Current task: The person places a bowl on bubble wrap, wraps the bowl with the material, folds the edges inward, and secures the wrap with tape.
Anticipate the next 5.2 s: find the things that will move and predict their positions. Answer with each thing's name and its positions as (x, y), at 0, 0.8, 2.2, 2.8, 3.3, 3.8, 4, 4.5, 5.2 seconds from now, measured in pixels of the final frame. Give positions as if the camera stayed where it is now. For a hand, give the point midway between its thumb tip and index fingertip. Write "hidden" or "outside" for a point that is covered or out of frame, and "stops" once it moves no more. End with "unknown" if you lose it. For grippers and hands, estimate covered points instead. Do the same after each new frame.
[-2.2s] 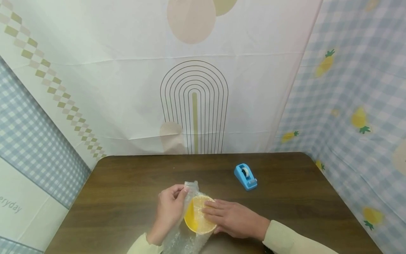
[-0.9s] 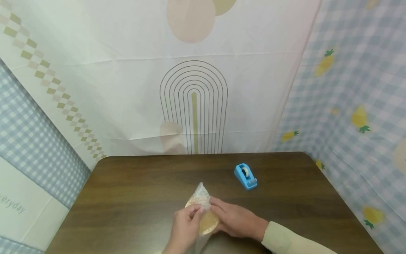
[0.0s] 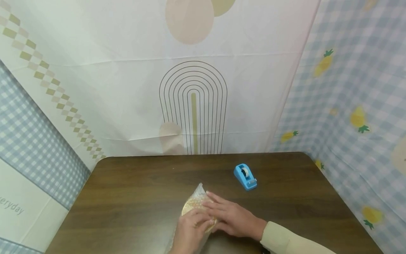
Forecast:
clear bubble wrap sheet: (195, 208) (197, 208) (198, 220) (200, 219) (203, 213) stops
left hand: (215, 221) (215, 223) (186, 245) (188, 245) (196, 215) (197, 205) (197, 204) (197, 202) (193, 202)
right hand: (208, 217) (211, 224) (220, 218) (220, 218) (218, 218) stops

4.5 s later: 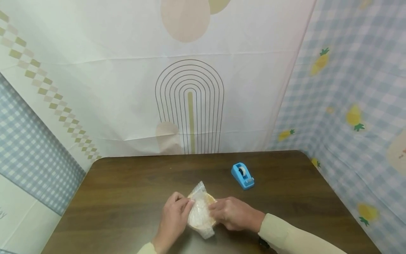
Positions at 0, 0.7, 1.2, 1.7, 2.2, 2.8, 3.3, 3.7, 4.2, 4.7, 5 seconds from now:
left hand: (195, 202) (190, 202) (194, 217) (194, 220) stops
right hand: (214, 218) (213, 218) (214, 220) (212, 220) (211, 217) (224, 200) (235, 186) (245, 180) (247, 177) (247, 174) (247, 173)

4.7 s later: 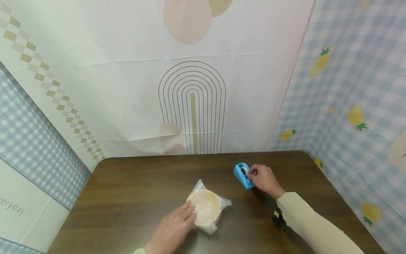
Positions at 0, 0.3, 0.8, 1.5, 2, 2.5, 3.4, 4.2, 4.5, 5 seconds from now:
strip of clear tape: (249, 173) (249, 171) (252, 175) (256, 186) (254, 187) (246, 188) (202, 192) hidden hidden hidden
right hand: (249, 174) (250, 172) (254, 174) (260, 191) (257, 191) (247, 191) (203, 192) (200, 187) (195, 196) (194, 187)

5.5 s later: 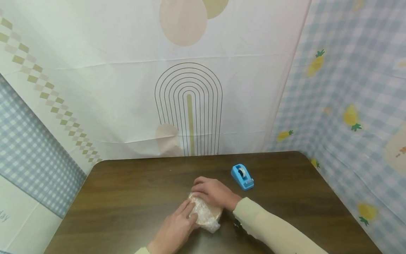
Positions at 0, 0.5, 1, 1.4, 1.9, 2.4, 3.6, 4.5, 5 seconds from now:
strip of clear tape: hidden hidden hidden hidden hidden hidden (250, 179) (253, 188) (218, 202)
right hand: (194, 193) (193, 197) (194, 199) (197, 191) (222, 177) (244, 173) (255, 182) (257, 194) (221, 204)

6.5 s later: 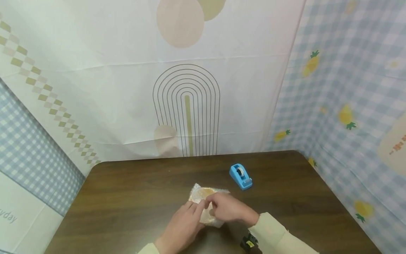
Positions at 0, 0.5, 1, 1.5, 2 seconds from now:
right hand: (209, 210) (213, 205) (215, 211) (217, 215) (218, 215)

